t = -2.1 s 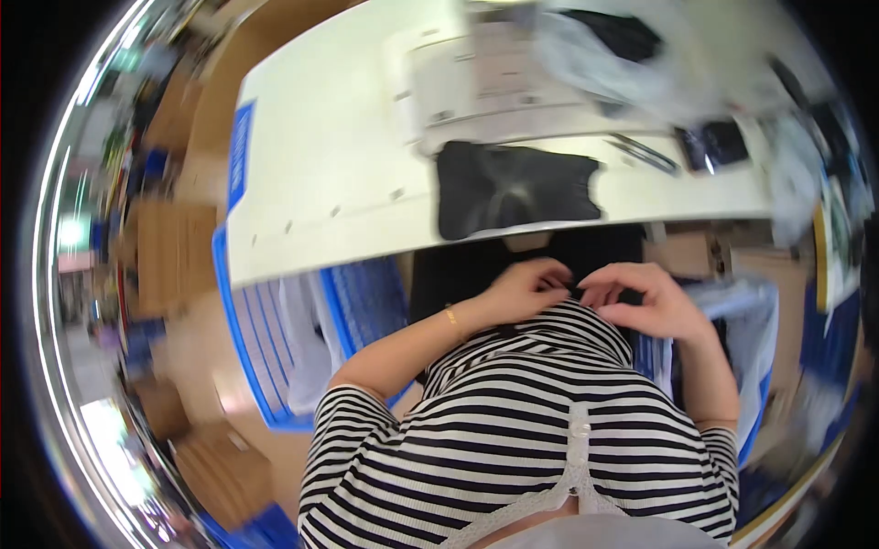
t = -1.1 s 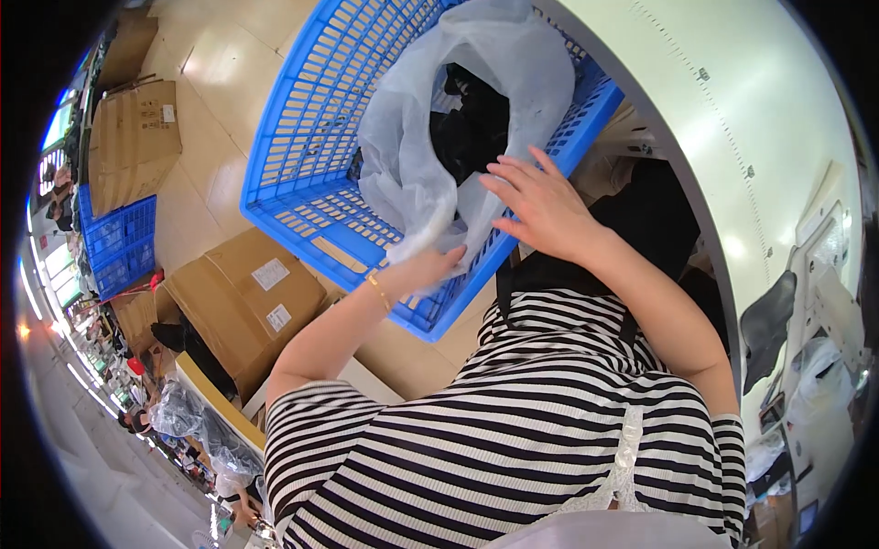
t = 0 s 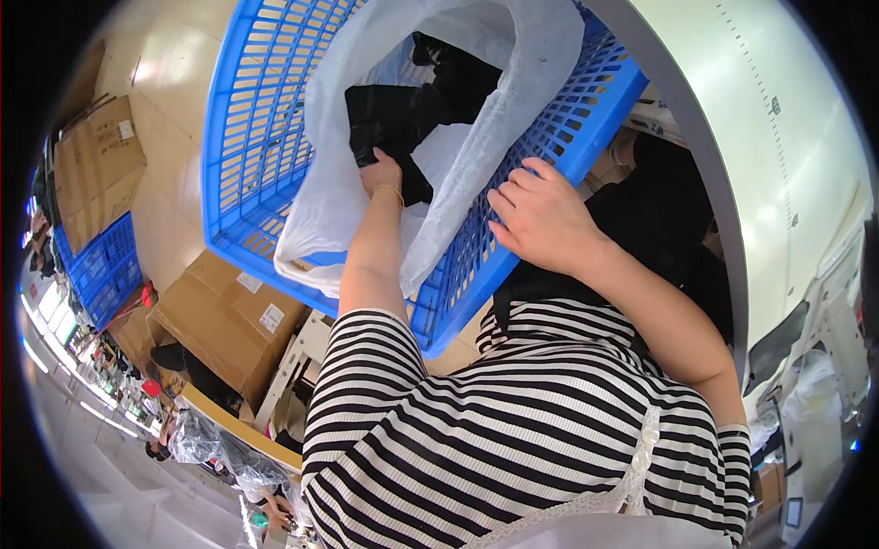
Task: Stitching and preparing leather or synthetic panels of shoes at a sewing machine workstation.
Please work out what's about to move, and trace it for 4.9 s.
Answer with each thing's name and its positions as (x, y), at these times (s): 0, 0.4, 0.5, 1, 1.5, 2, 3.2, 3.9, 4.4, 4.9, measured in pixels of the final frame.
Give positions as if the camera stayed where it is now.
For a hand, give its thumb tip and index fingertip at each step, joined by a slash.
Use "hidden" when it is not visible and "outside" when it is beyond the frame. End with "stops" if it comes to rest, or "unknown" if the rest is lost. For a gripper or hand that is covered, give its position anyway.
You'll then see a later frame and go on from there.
blue plastic crate: (398, 172) (399, 138) (392, 132) (371, 163) (397, 166) (395, 172) (406, 126) (378, 139) (619, 402) (619, 402)
large white plastic bag: (426, 144) (422, 116) (416, 110) (394, 138) (421, 142) (419, 147) (436, 111) (409, 117) (756, 490) (756, 490)
stack of black leather panels: (391, 130) (393, 133) (386, 133) (371, 173) (388, 158) (385, 158) (401, 107) (394, 131) (348, 238) (809, 443)
left hand: (374, 150)/(360, 171) (375, 104)/(363, 85) (375, 104)/(366, 87) (381, 153)/(385, 131) (404, 193)/(399, 202) (356, 160)/(371, 172) (401, 90)/(368, 121) (383, 124)/(357, 117) (345, 411)/(227, 199) (785, 472)/(824, 433)
right hand: (494, 229)/(502, 207) (494, 233)/(500, 208) (493, 235)/(499, 209) (495, 234)/(493, 208) (495, 229)/(496, 206) (494, 226)/(503, 213) (501, 226)/(502, 201) (485, 227)/(499, 213) (580, 467)/(730, 233) (763, 496)/(791, 433)

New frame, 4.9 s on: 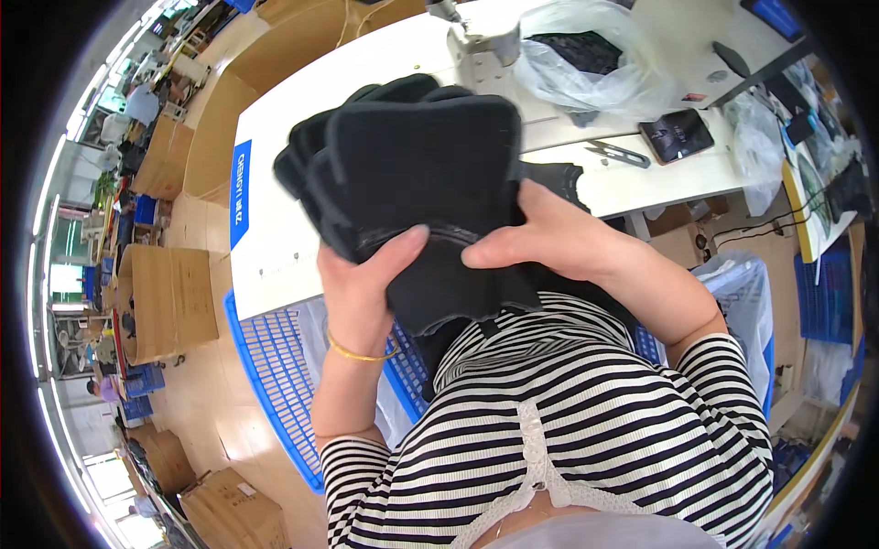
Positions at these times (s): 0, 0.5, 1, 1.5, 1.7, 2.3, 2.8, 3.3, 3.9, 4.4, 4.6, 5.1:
stack of black leather panels: (409, 192) (558, 146) (500, 158) (504, 184) (520, 182) (506, 182) (499, 179) (499, 179) (499, 179) (514, 180) (513, 167) (536, 149)
left hand: (417, 231)/(379, 187) (470, 128)/(468, 105) (385, 162)/(449, 160) (400, 140)/(382, 130) (489, 194)/(477, 113) (503, 220)/(525, 154) (376, 230)/(372, 226) (445, 296)/(447, 286) (435, 234)/(427, 220) (508, 134)/(476, 137) (485, 123)/(460, 125) (462, 144)/(426, 124)
right hand: (466, 251)/(459, 200) (613, 158)/(599, 131) (517, 216)/(495, 156) (524, 272)/(501, 233) (554, 252)/(539, 232) (616, 122)/(616, 106) (530, 241)/(512, 226) (532, 260)/(519, 254) (546, 244)/(540, 228) (522, 223)/(516, 170) (528, 219)/(526, 160) (587, 63)/(591, 60)

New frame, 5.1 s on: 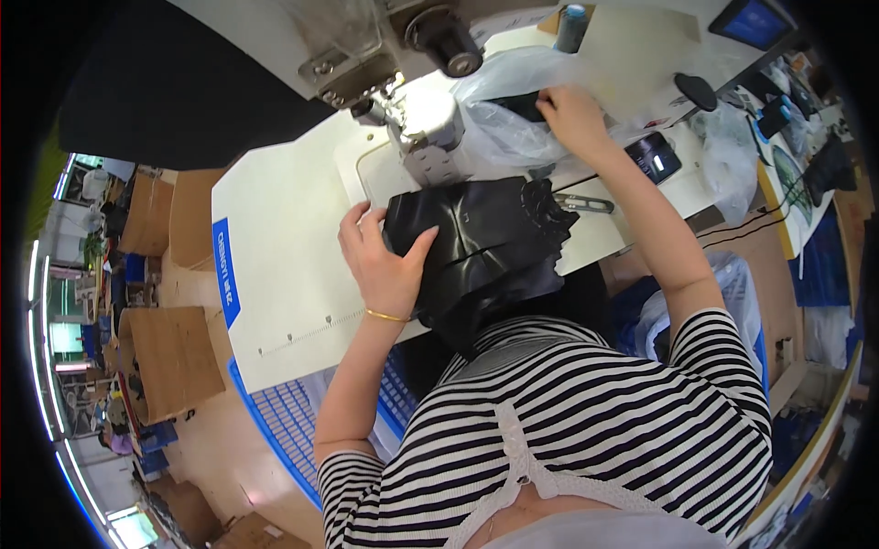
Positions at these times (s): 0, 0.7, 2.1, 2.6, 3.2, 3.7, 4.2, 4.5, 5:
black leather shoe panel: (474, 220) (457, 232) (459, 216) (446, 220) (447, 215) (470, 211) stops
small black strip: hidden (518, 129) hidden (449, 233) (450, 226) (471, 240) (462, 234) (469, 228) (469, 226)
metal thread snips: (585, 205) (585, 205) (584, 185) (591, 184) stops
left hand: (422, 227)/(384, 213) (373, 212)/(382, 210) (442, 238)/(432, 226) (429, 231)/(429, 227) (446, 236)/(435, 221) (461, 242)/(443, 215) (443, 223)/(435, 212) (462, 235)/(449, 217) (451, 227)/(440, 215)
right hand: (541, 104)/(546, 98) (533, 131)/(527, 128) (589, 201)/(594, 184) (465, 240)/(467, 226) (479, 226)/(492, 226) (488, 249)/(487, 216) (482, 235)/(485, 205) (483, 229)/(486, 210) (481, 234)/(483, 213)

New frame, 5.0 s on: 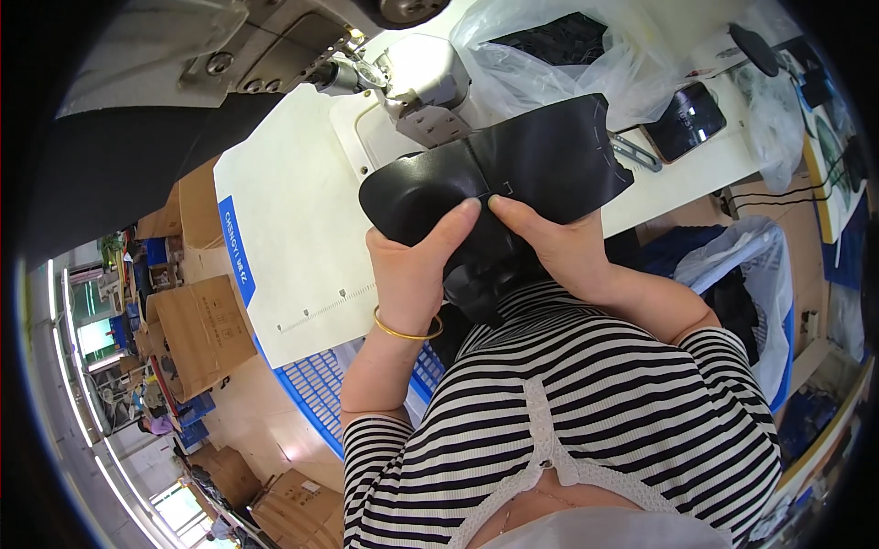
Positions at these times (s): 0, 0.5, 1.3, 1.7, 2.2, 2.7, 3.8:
black leather shoe panel: (490, 173) (489, 175) (477, 176) (465, 176) (431, 146) (413, 101) (403, 86)
small black strip: (483, 198) (483, 197) (462, 190) (455, 193) (424, 165) (394, 92) hidden
left hand: (461, 202)/(448, 185) (470, 206)/(454, 185) (452, 199)/(430, 174) (444, 199)/(425, 175) (412, 176)/(394, 150) (380, 103)/(370, 90) (368, 93)/(368, 78)
right hand: (499, 206)/(500, 180) (498, 202)/(500, 184) (525, 159)/(517, 142) (516, 161)/(508, 143) (486, 129)/(479, 113) (450, 40)/(447, 42) (441, 26)/(438, 35)

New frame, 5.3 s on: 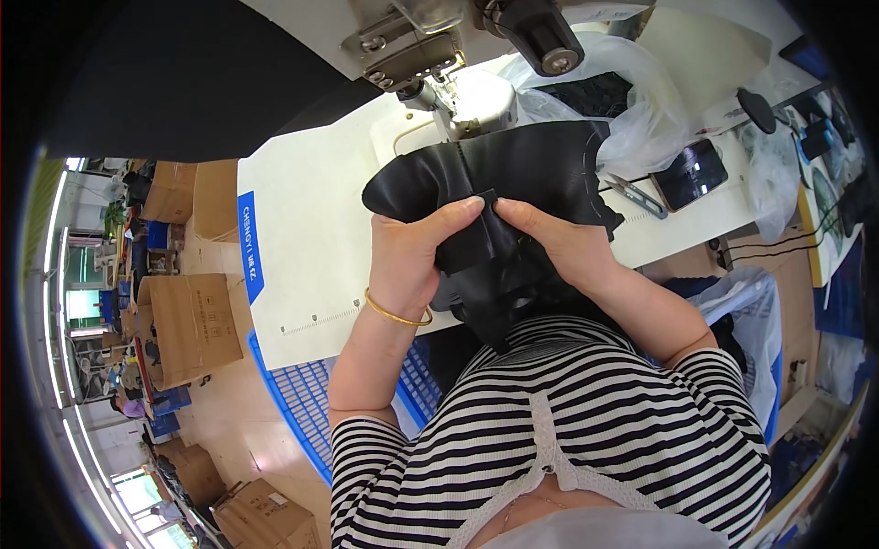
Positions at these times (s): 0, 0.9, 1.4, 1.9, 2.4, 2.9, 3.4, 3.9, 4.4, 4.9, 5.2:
black leather shoe panel: (488, 185) (485, 192) (485, 188) (486, 193) (475, 176) (469, 119) (473, 120) (468, 123) (464, 115) (460, 121) (411, 132)
small black strip: (488, 198) (487, 201) (484, 198) (482, 204) (464, 185) (451, 114) (452, 114) hidden hidden hidden hidden
left hand: (476, 203)/(460, 169) (479, 210)/(464, 174) (468, 201)/(458, 171) (472, 211)/(457, 176) (453, 191)/(442, 160) (435, 113)/(430, 105) (434, 112)/(429, 104) (434, 115)/(430, 106) (429, 112)/(429, 104) (380, 106)/(393, 97) (360, 131)/(357, 124)
right hand: (505, 204)/(501, 188) (502, 207)/(496, 194) (500, 202)/(491, 192) (499, 214)/(490, 198) (536, 163)/(525, 164) (525, 84)/(513, 82) (523, 87)/(511, 85) (523, 88)/(511, 87) (519, 78)/(509, 82) (521, 78)/(514, 83) (537, 81)/(523, 88)

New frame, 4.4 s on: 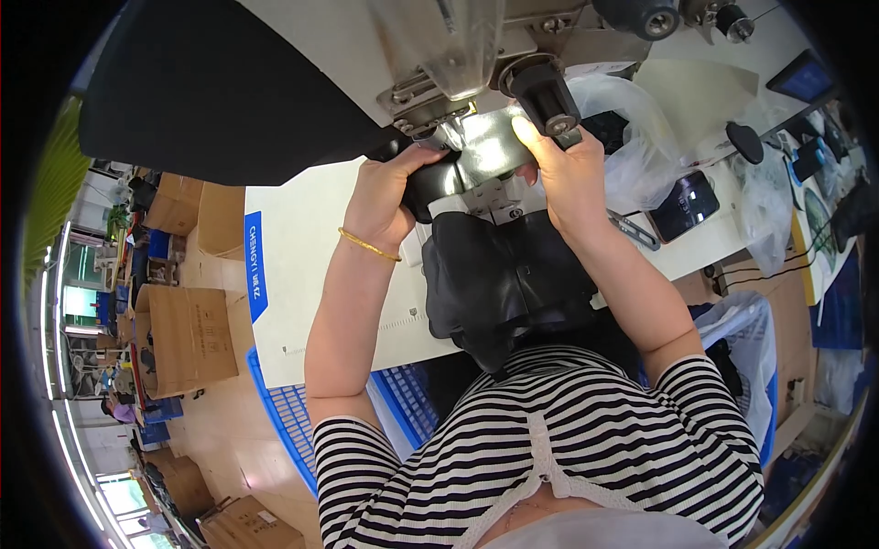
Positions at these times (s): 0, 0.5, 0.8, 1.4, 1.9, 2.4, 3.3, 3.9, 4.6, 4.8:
black leather shoe panel: (470, 154) (466, 160) (419, 167) (356, 248) stops
black leather shoe panel: (508, 265) (508, 265) (508, 265) (508, 265) (499, 268) (502, 270) (502, 262) (523, 266) stops
small black strip: hidden hidden hidden hidden (515, 261) (508, 272) (507, 269) (522, 284) (523, 277) (520, 277)
left hand: (439, 151)/(438, 143) (392, 143)/(405, 135) (371, 164)/(369, 156) (435, 241)/(407, 225) (466, 250)/(432, 222) (469, 260)/(444, 250) (497, 274)/(490, 268) (510, 289)/(494, 261) (514, 281)/(498, 254) (511, 279)/(493, 253)
right hand: (523, 121)/(513, 124) (524, 121)/(517, 125) (539, 124)/(526, 130) (587, 121)/(594, 116) (530, 257)/(518, 252) (523, 266)/(514, 264) (530, 274)/(533, 273) (537, 288)/(534, 260) stops

